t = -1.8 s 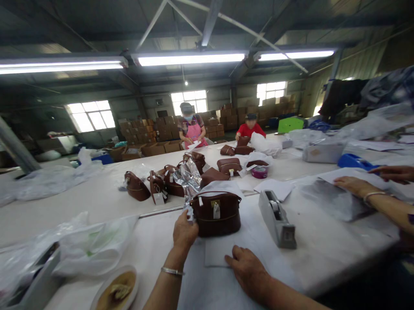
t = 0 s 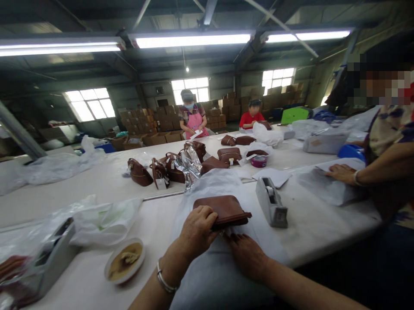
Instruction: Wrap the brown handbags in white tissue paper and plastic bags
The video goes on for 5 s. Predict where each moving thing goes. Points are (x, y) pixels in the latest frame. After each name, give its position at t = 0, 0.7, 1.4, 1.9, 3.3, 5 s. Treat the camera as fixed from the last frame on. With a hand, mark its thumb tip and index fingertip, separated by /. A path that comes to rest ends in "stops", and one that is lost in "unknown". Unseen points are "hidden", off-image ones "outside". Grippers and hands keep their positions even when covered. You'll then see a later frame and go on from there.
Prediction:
brown leather handbag: (220, 212) (221, 219) (220, 225) (219, 227) (219, 226) hidden
white tissue paper sheet: (223, 234) (223, 234) (223, 234) (223, 234) (223, 234) (204, 190)
left hand: (220, 231)/(220, 219) (220, 238)/(226, 226) (217, 251)/(224, 238) (219, 254)/(226, 239) unknown
right hand: (235, 249)/(221, 236) (235, 253)/(229, 254) (244, 266)/(240, 269) (225, 228)/(219, 215) (217, 228)/(213, 210) (214, 182)/(214, 178)

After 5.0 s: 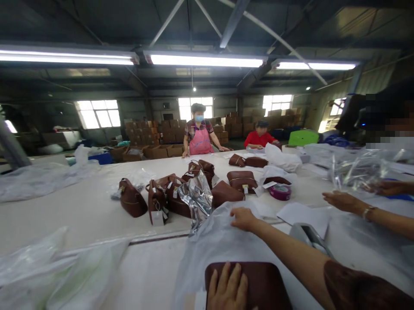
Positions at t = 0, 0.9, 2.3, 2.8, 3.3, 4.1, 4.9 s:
white tissue paper sheet: (223, 241) (247, 267) (251, 290) (250, 290) (248, 290) (252, 300) outside
right hand: (233, 224)/(231, 216) outside outside outside outside (296, 287)/(290, 276) outside

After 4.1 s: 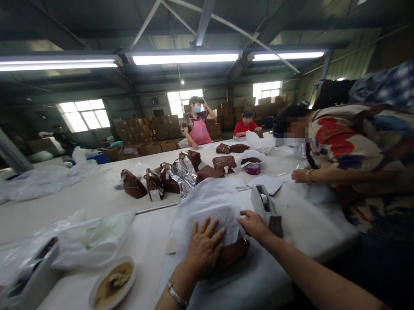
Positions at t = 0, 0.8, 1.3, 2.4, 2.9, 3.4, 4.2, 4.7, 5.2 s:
brown leather handbag: (219, 241) (215, 242) (216, 243) hidden (217, 249) (218, 244) (214, 236) (216, 238) (216, 241)
white tissue paper sheet: (213, 224) (213, 227) (217, 234) (228, 268) (213, 222) (216, 233) (216, 230) stops
left hand: (220, 246)/(226, 229) (228, 278)/(225, 230) (217, 280)/(225, 232) unknown
right hand: (240, 215)/(240, 213) (247, 257)/(232, 249) (269, 293)/(251, 283) outside unknown

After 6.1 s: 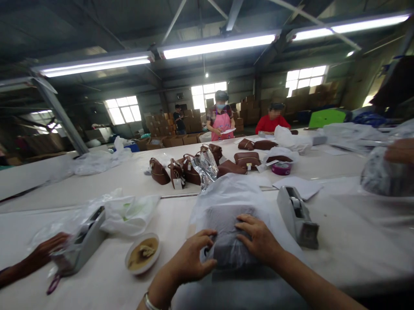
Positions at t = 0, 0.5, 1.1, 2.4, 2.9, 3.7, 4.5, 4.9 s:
left hand: (214, 265)/(215, 252) (203, 232)/(204, 236) (202, 237)/(203, 242) (235, 224)/(228, 224) (237, 213)/(234, 204) (236, 213)/(232, 204) (236, 238)/(234, 231) (228, 249)/(226, 251)
right hand: (240, 235)/(234, 226) (240, 235)/(235, 227) (241, 236)/(235, 227) (243, 229)/(233, 226) (243, 229)/(238, 222) (250, 232)/(252, 218) (255, 225)/(254, 221) (253, 226)/(252, 223)

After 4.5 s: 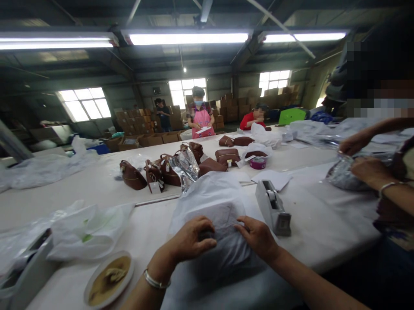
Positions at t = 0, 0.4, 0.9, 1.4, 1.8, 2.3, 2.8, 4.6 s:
left hand: (217, 245)/(215, 237) (210, 257)/(208, 260) (206, 257)/(207, 257) (197, 246)/(199, 250) (189, 246)/(198, 243) (228, 272)/(233, 254) (212, 274)/(218, 251) unknown
right hand: (236, 225)/(235, 220) (234, 227)/(234, 224) (222, 245)/(225, 248) (221, 242)/(223, 247) (221, 242)/(225, 246) (222, 241)/(225, 245) (235, 235)/(238, 236) (287, 223)/(287, 231)

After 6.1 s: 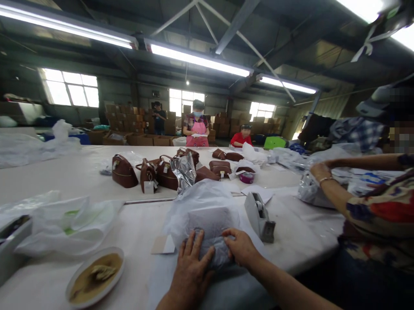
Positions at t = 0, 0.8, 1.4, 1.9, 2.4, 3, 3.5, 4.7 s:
left hand: (205, 269)/(214, 248) (204, 269)/(214, 249) (203, 268)/(213, 248) (204, 268)/(214, 247) (185, 260)/(185, 245) (177, 240)/(169, 232) (168, 245)/(168, 234) (194, 241)/(192, 237)
right hand: (226, 239)/(221, 235) (226, 239)/(228, 221) (227, 237)/(225, 221) (224, 247)/(220, 225) (224, 270)/(211, 244) (223, 268)/(211, 244) (222, 269)/(211, 244) (271, 211)/(271, 217)

